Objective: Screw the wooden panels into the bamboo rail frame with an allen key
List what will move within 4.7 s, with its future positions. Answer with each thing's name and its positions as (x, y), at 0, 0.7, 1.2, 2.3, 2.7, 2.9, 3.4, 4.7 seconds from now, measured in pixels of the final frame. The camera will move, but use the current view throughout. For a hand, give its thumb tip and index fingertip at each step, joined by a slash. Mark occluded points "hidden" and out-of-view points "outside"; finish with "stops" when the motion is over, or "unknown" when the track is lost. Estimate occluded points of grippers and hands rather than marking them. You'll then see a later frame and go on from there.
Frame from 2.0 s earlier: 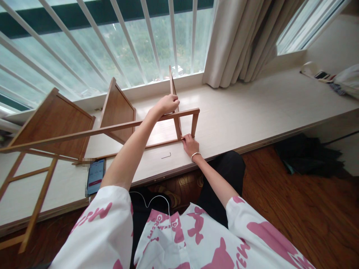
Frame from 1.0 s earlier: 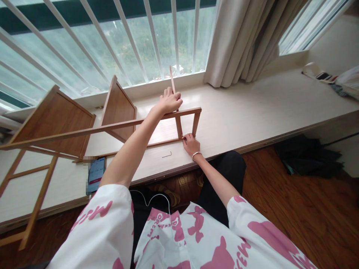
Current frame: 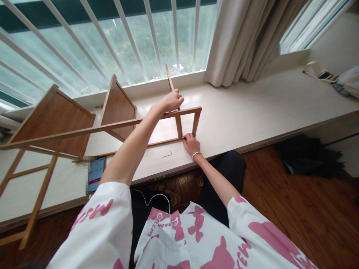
right hand: (185, 140)/(184, 137) (185, 141)/(184, 137) (185, 140)/(184, 137) (185, 140)/(184, 138) (186, 140)/(184, 138) (187, 140)/(184, 137) (186, 140)/(184, 138) (169, 156)/(169, 156)

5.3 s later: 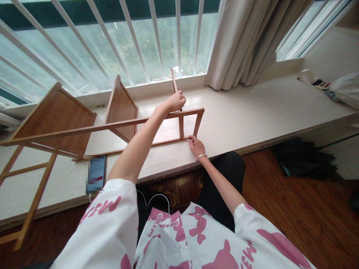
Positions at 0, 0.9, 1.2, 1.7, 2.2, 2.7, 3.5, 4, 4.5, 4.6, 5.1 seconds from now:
small wooden panel: (176, 89) (180, 89) (184, 89) (189, 93) (192, 96) (194, 95) (196, 95) (195, 94) (202, 93) (201, 93) (200, 96)
bamboo rail frame with two attached shelves: (113, 126) (115, 125) (118, 126) (123, 129) (127, 130) (126, 129) (126, 129) (126, 129) (131, 124) (131, 122) (129, 126)
metal allen key: (188, 139) (192, 140) (194, 141) hidden hidden hidden (196, 148) (196, 147) (197, 146) (197, 146) (196, 151)
left hand: (185, 100)/(182, 106) (188, 101)/(184, 107) (192, 103)/(187, 109) (198, 107)/(194, 114) (203, 111)/(199, 118) (203, 110)/(199, 117) (204, 111)/(200, 117) (204, 109)/(200, 115) (207, 107)/(203, 115) (208, 107)/(203, 114) (209, 112)/(204, 120)
right hand: (192, 141)/(191, 138) (196, 140)/(193, 137) (199, 142)/(195, 139) (203, 147)/(199, 143) (205, 152)/(201, 146) (205, 155)/(200, 153) (198, 149)/(200, 147) (196, 148)/(200, 147) (198, 146)/(201, 145) (198, 146)/(201, 145) (197, 151)/(201, 150)

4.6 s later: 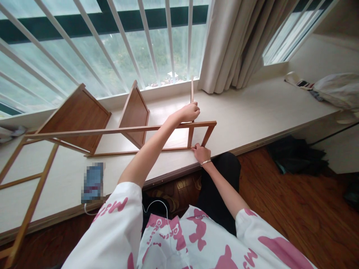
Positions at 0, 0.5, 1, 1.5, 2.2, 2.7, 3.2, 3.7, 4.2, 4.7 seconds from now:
small wooden panel: (192, 99) (192, 102) stops
metal allen key: (192, 149) (191, 154) (191, 157) (193, 157) (192, 157) (192, 157) (192, 156) (192, 156) stops
left hand: (199, 111)/(196, 118) (200, 117)/(196, 124) (199, 120)/(195, 126) (199, 120)/(195, 127) (199, 122)/(196, 127) (200, 121)/(197, 127) (200, 121)/(197, 126) (200, 120)/(198, 126) (202, 117)/(199, 123) (202, 117)/(199, 123)
right hand: (193, 148)/(197, 148) (193, 154)/(197, 153) (192, 157)/(197, 155) (193, 158)/(198, 155) (193, 159)/(197, 154) (193, 159)/(197, 153) (193, 159)/(197, 154) (192, 157)/(195, 155) stops

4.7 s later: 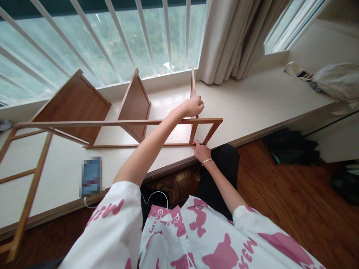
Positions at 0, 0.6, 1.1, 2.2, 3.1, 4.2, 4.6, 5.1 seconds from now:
metal allen key: (194, 146) (197, 160) (197, 158) (195, 155) (197, 154) (197, 164) (195, 163) (198, 158)
right hand: (193, 146)/(195, 143) (201, 162)/(203, 162) (201, 161)/(199, 157) (196, 155)/(194, 155) (197, 158)/(197, 158) (198, 159)/(198, 159) (197, 159)/(199, 160) (200, 155)/(201, 157)

